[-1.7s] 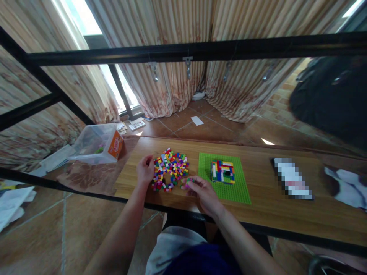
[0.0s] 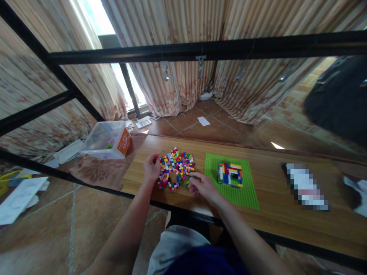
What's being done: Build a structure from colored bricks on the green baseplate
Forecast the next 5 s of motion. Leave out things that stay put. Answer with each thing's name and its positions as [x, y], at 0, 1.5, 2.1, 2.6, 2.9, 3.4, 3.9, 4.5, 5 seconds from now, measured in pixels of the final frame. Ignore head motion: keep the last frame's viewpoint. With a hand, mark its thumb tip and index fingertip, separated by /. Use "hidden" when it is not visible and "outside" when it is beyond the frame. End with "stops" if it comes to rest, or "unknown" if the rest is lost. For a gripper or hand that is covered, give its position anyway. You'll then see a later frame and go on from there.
magenta brick: [192, 186] [191, 184] [205, 187] [242, 192] [247, 187] [245, 182] [241, 181] stops
right hand: [190, 179]/[187, 175] [186, 176]/[183, 173] [205, 185]/[201, 186] [245, 194]/[237, 190] [249, 188]/[246, 187] [247, 182]/[244, 182] [242, 181]/[241, 184] stops

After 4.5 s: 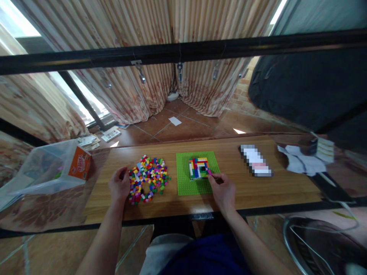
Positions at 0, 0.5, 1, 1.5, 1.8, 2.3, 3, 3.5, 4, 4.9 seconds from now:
right hand: [209, 173]/[211, 177] [208, 175]/[211, 177] [208, 169]/[209, 170] [209, 170]/[208, 171] [208, 170]/[208, 171] [206, 170]/[208, 172] [205, 169]/[208, 174] [210, 167]/[209, 173] [203, 176]/[208, 165] [205, 176]/[199, 158]

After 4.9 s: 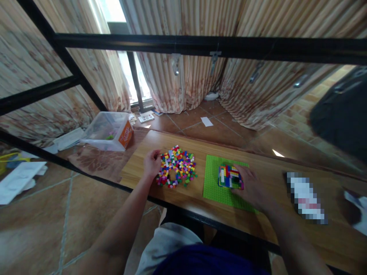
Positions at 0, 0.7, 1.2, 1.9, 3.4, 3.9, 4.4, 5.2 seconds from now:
small green brick: hidden hidden [190, 173] [241, 192] hidden hidden hidden hidden
right hand: [233, 187]/[233, 166] [191, 176]/[189, 174] [190, 174]/[187, 173] [243, 195]/[240, 191] [233, 173]/[236, 169] [233, 174]/[235, 170] [236, 173]/[237, 170] [236, 177]/[236, 171]

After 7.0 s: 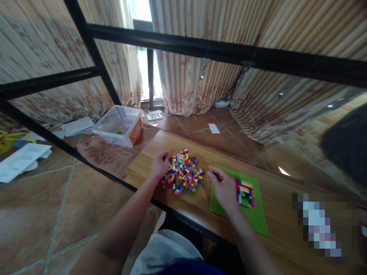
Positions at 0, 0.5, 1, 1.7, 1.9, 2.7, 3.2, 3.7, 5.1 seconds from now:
small pale brick: [208, 171] [263, 209] [247, 196] [240, 191] hidden hidden hidden hidden hidden
left hand: [167, 157]/[170, 154] [167, 156]/[169, 153] [168, 156]/[169, 153] [168, 155]/[169, 153] [168, 156]/[169, 153] [168, 156]/[169, 153] [168, 156]/[169, 153] [168, 157]/[171, 155] [179, 157]/[179, 157]
right hand: [209, 172]/[207, 169] [264, 207]/[263, 205] [250, 199]/[246, 197] [241, 193]/[237, 190] [242, 192]/[236, 190] [245, 192]/[245, 187] [239, 186]/[243, 183] [244, 189]/[245, 183] [275, 218]/[269, 211]

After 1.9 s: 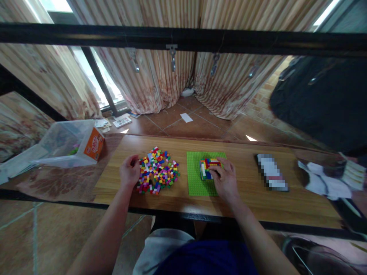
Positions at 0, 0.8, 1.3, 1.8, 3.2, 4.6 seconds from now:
left hand: [138, 161]/[140, 157] [138, 161]/[139, 157] [138, 161]/[139, 158] [139, 162]/[142, 158] [149, 158]/[149, 158] [197, 204]/[193, 205]
right hand: [211, 170]/[208, 170] [214, 169]/[214, 164] [209, 166]/[213, 161] [212, 167]/[214, 161] [238, 182]/[235, 178] [198, 207]/[195, 210]

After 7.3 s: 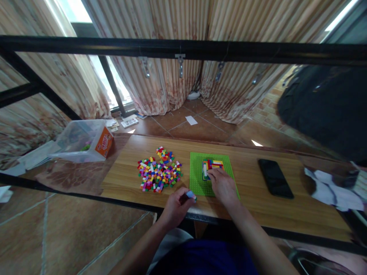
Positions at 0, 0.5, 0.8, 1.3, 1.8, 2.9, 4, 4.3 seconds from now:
small teal-green brick: [194, 201] [195, 201] [196, 201] [195, 199] [193, 195] [212, 178] [212, 170] [210, 170]
left hand: [196, 200]/[194, 200] [196, 200]/[194, 200] [196, 201]/[195, 200] [195, 199]/[193, 198] [191, 195]/[190, 189] [191, 193]/[191, 194] stops
right hand: [210, 174]/[206, 176] [213, 172]/[209, 171] [215, 177]/[207, 172] [214, 180]/[205, 172] [199, 192]/[195, 188] [214, 180]/[210, 178] [213, 172]/[210, 173] [212, 171]/[208, 173]

